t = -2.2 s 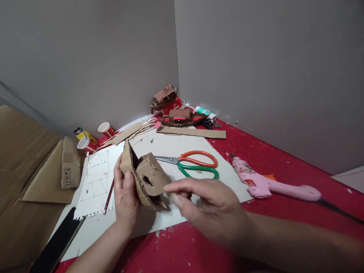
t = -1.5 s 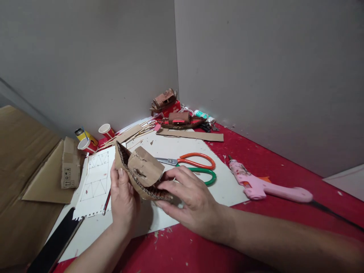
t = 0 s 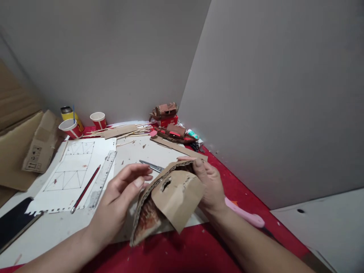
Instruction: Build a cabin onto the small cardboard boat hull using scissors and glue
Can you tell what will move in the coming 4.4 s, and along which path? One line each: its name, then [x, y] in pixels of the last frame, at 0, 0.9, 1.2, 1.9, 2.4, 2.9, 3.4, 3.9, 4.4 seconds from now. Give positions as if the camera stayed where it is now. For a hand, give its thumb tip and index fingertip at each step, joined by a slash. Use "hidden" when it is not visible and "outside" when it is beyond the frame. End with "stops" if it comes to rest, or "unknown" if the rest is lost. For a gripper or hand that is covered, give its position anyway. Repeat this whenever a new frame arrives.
unpainted cardboard boat with cabin: [168, 200] [170, 210] [170, 211] [167, 213] [165, 211] [160, 202] [141, 193] [139, 191] [158, 166]
left hand: [144, 180]/[150, 173] [150, 211]/[153, 205] [152, 214]/[155, 209] [153, 207]/[158, 194] [153, 204]/[156, 194] [146, 194]/[148, 194] [149, 182]/[143, 188] [145, 186]/[141, 183] [144, 176]/[136, 161]
right hand: [193, 157]/[179, 160] [200, 187]/[189, 173] [203, 192]/[191, 176] [199, 191]/[187, 177] [195, 188]/[184, 176] [182, 180]/[174, 170] [180, 163]/[169, 159] [152, 196]/[151, 193] [163, 173]/[165, 174]

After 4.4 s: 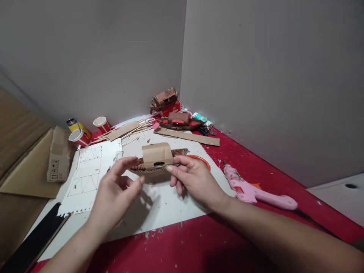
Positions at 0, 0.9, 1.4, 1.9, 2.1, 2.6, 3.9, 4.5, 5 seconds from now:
unpainted cardboard boat with cabin: [158, 162] [154, 175] [151, 176] [159, 180] [147, 182] [142, 172] [149, 174] [151, 179] [152, 180]
scissors with orange and green handles: [192, 160] [192, 160] [192, 160] [192, 160] [192, 160] [179, 168] [204, 179] stops
left hand: [144, 175]/[136, 161] [154, 184]/[149, 189] [152, 188]/[148, 178] [155, 197]/[148, 181] [153, 193]/[147, 177] [145, 181]/[139, 167] [149, 183]/[148, 170] [150, 189]/[151, 172] [154, 190]/[154, 172]
right hand: [164, 168]/[168, 168] [159, 181]/[162, 186] [158, 189]/[158, 179] [160, 186]/[166, 181] [151, 197]/[155, 181] [194, 176]/[191, 173] [211, 191]/[212, 179] [215, 191]/[224, 181] [221, 190]/[230, 183]

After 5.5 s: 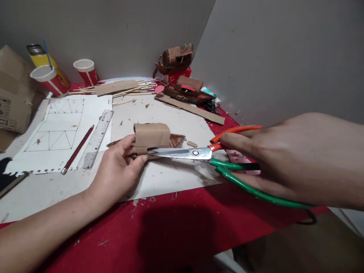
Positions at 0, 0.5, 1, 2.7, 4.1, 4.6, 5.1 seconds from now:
unpainted cardboard boat with cabin: [152, 142] [153, 142] [154, 140] [126, 105] [148, 135] [147, 134] [156, 128]
scissors with orange and green handles: [213, 155] [212, 158] hidden [190, 168] [205, 152] stops
left hand: [150, 156]/[149, 138] [152, 155]/[150, 138] [154, 154]/[151, 137] [130, 125]/[117, 109] [149, 151]/[144, 143] [145, 145]/[128, 116] [105, 106]/[90, 85]
right hand: [228, 165]/[244, 160] [222, 168]/[238, 166] unknown

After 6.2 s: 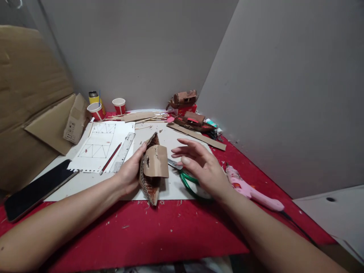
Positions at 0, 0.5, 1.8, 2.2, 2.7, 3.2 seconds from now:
unpainted cardboard boat with cabin: [152, 168] [157, 171] [139, 141] [130, 134] [125, 128] [157, 133]
scissors with orange and green handles: [184, 171] [184, 171] [184, 169] [203, 168] [188, 158] [213, 143]
left hand: [149, 142]/[159, 149] [153, 147]/[165, 150] [132, 129]/[131, 133] [123, 124]/[122, 125] [116, 116]/[116, 117] [152, 126]/[141, 116]
right hand: [179, 158]/[177, 142] [162, 186]/[157, 159] [203, 181]/[186, 169] [203, 177]/[203, 170] [181, 166]/[181, 171] [195, 143]/[184, 160]

